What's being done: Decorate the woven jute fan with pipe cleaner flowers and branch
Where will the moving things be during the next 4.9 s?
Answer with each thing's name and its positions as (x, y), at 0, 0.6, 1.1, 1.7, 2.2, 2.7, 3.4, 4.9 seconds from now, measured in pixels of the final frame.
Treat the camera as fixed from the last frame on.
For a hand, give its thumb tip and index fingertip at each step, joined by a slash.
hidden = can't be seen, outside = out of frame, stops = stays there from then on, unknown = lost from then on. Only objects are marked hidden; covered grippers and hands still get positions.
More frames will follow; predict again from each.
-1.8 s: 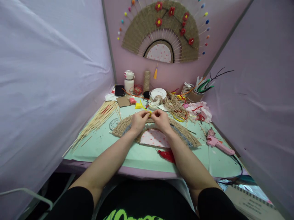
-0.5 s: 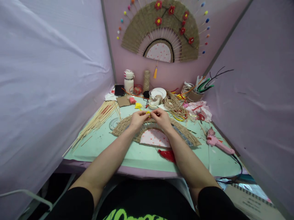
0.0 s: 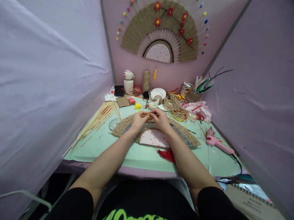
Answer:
yellow pipe cleaner flower: (148, 114) (148, 111) (149, 112) (149, 112) (147, 112) (156, 113) (154, 123) (157, 135)
left hand: (152, 116)/(150, 114) (150, 114)/(150, 114) (146, 112)/(148, 111) (151, 113)/(151, 111) (147, 112)/(148, 111) (153, 112)/(157, 111) (151, 122)/(156, 121) (149, 102)/(153, 101)
right hand: (150, 113)/(149, 115) (151, 112)/(150, 114) (153, 109)/(151, 112) (152, 111)/(151, 113) (152, 110)/(151, 112) (170, 91)/(169, 94) (152, 99)/(151, 99) (153, 92)/(153, 90)

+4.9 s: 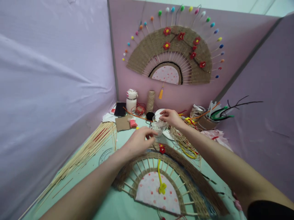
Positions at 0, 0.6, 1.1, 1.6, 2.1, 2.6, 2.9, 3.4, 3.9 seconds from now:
small white bead: hidden hidden hidden hidden (165, 111) (170, 125) (164, 144) hidden hidden
left hand: (153, 137)/(158, 135) (160, 117)/(159, 117) unknown
right hand: (159, 118)/(159, 115) (161, 116)/(162, 113) (163, 116)/(164, 114) (164, 111)/(166, 109) (167, 112)/(168, 110) (172, 123)/(169, 120) (170, 140)/(165, 135) (164, 154)/(161, 151) (162, 156)/(162, 156)

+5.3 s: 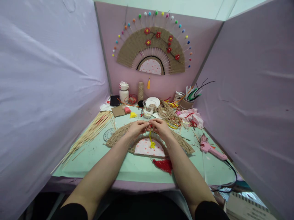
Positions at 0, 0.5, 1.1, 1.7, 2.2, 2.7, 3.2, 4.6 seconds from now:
right hand: (150, 121)/(149, 122) (150, 121)/(151, 122) (152, 120)/(152, 121) (150, 120)/(149, 121) (148, 123)/(148, 124) (147, 124)/(146, 125) stops

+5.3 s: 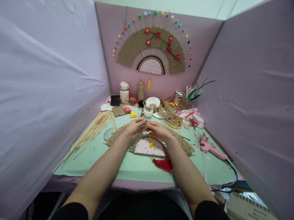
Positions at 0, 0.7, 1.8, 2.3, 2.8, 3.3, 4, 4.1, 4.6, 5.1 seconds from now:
right hand: (147, 124)/(147, 127) (146, 123)/(147, 127) (149, 121)/(149, 121) (152, 118)/(149, 118) (149, 122)/(148, 122) (148, 123)/(147, 124) stops

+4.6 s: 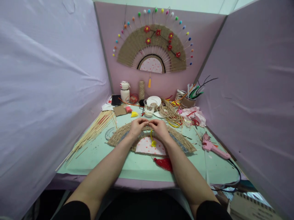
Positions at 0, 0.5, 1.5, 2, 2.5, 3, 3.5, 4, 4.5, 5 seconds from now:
yellow pipe cleaner flower: (153, 143) (153, 143) (153, 143) (153, 143) (153, 143) (153, 138) (144, 119) (144, 120) (146, 118) (147, 119)
small white bead: hidden hidden (149, 121) (147, 121) (148, 122) (155, 117) (150, 119) (148, 119) hidden hidden
left hand: (149, 122)/(149, 121) (149, 121)/(148, 121) (149, 122)/(148, 116) (148, 121)/(147, 122) (149, 122)/(147, 123) (153, 138)/(153, 138) (146, 120)/(142, 118) (145, 121)/(143, 118) (146, 119)/(144, 117) (147, 120)/(146, 120)
right hand: (149, 123)/(147, 123) (149, 122)/(146, 122) (150, 121)/(149, 123) (147, 123)/(147, 123) (149, 122)/(149, 124) (156, 117)/(155, 119) (150, 120)/(149, 121) (150, 119)/(149, 121) (146, 123)/(144, 122) (150, 120)/(148, 121)

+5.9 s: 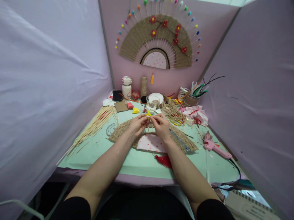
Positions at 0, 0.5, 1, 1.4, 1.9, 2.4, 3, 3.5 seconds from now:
yellow pipe cleaner flower: (149, 114) (150, 116) (150, 116) (150, 118) (152, 120) (151, 120) (149, 116) (149, 117)
left hand: (149, 117)/(147, 116) (152, 118)/(150, 117) (152, 119)/(150, 117) (151, 116)/(149, 117) (152, 119)/(150, 118) (153, 121)/(153, 119) (150, 116)/(148, 116) (151, 118)/(149, 118)

